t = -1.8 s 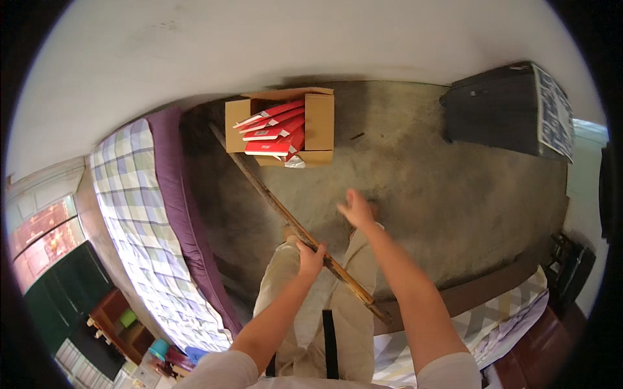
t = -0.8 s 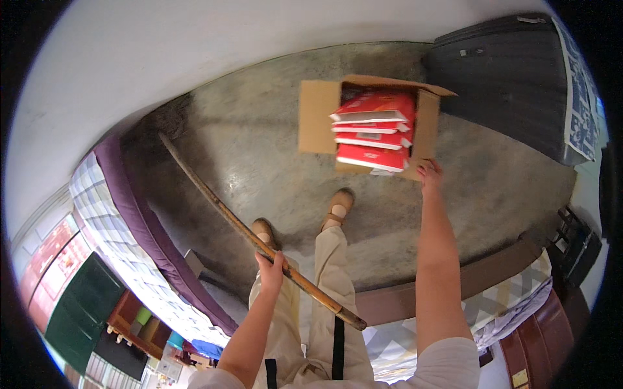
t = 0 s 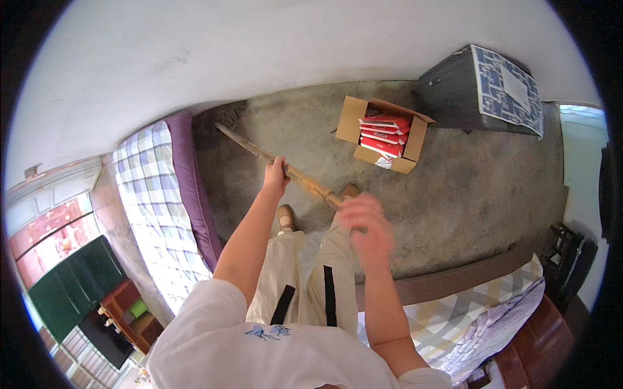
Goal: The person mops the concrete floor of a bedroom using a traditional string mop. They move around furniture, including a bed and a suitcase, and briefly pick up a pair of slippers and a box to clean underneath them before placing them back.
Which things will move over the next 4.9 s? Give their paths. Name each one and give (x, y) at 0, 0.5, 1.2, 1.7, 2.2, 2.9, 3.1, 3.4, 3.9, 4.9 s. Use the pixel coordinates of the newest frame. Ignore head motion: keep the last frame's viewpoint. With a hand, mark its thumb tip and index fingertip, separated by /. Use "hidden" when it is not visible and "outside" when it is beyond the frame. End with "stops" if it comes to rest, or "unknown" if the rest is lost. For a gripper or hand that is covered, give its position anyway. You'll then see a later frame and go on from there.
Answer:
wooden-handled string mop: (273, 161) (346, 175) (262, 252) (208, 273) (254, 293) (338, 329) (314, 339) (266, 344) (252, 346) (294, 380)
left hand: (284, 156)/(284, 161) (347, 166)/(352, 172) (310, 207)/(314, 211) (243, 241)/(248, 243) (267, 258)/(273, 261) (364, 292)/(365, 297) (344, 303)/(346, 307) (288, 312)/(294, 314) (269, 319)/(272, 321) (313, 363)/(319, 363)
right hand: (364, 230)/(349, 225) (443, 258)/(439, 265) (220, 366)/(227, 374) (216, 357)/(222, 365) (300, 350)/(303, 355) outside outside outside outside outside

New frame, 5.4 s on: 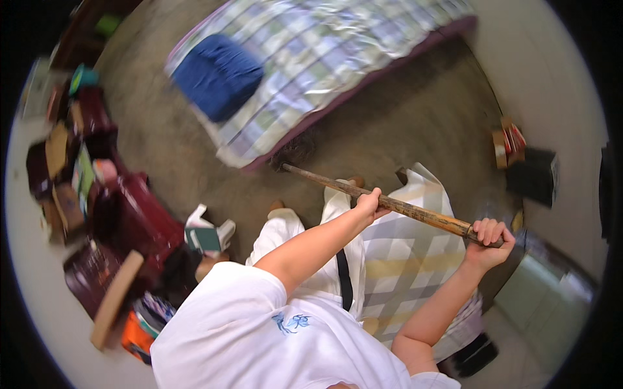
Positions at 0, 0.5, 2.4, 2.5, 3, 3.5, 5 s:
wooden-handled string mop: (362, 194) (243, 214) (122, 113) (120, 112) (103, 109) (89, 97) (156, 148)
left hand: (380, 189)/(384, 198) (271, 204)/(272, 210) (146, 95)/(150, 94) (141, 98)/(147, 96) (116, 102)/(122, 100) (109, 87)/(112, 88) (156, 127)/(162, 134)
right hand: (506, 230)/(496, 243) (349, 265)/(340, 271) (115, 78)/(120, 74) (115, 77)/(119, 74) (102, 68)/(104, 68) (77, 60)/(78, 65) (158, 114)/(161, 107)

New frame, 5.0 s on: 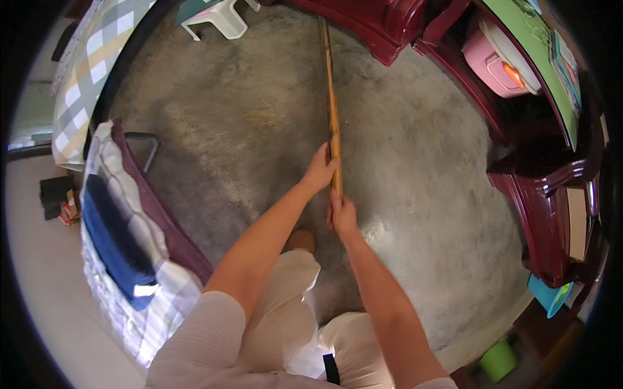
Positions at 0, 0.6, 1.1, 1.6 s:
wooden-handled string mop: (333, 107) (338, 105) (366, 178) (283, 182)
left hand: (338, 156)/(327, 139) (335, 158)/(327, 157) (385, 215)/(372, 210) (285, 172)/(279, 178)
right hand: (334, 188)/(331, 206) (336, 192)/(339, 198) (394, 330)/(398, 324) (377, 271)/(386, 263)

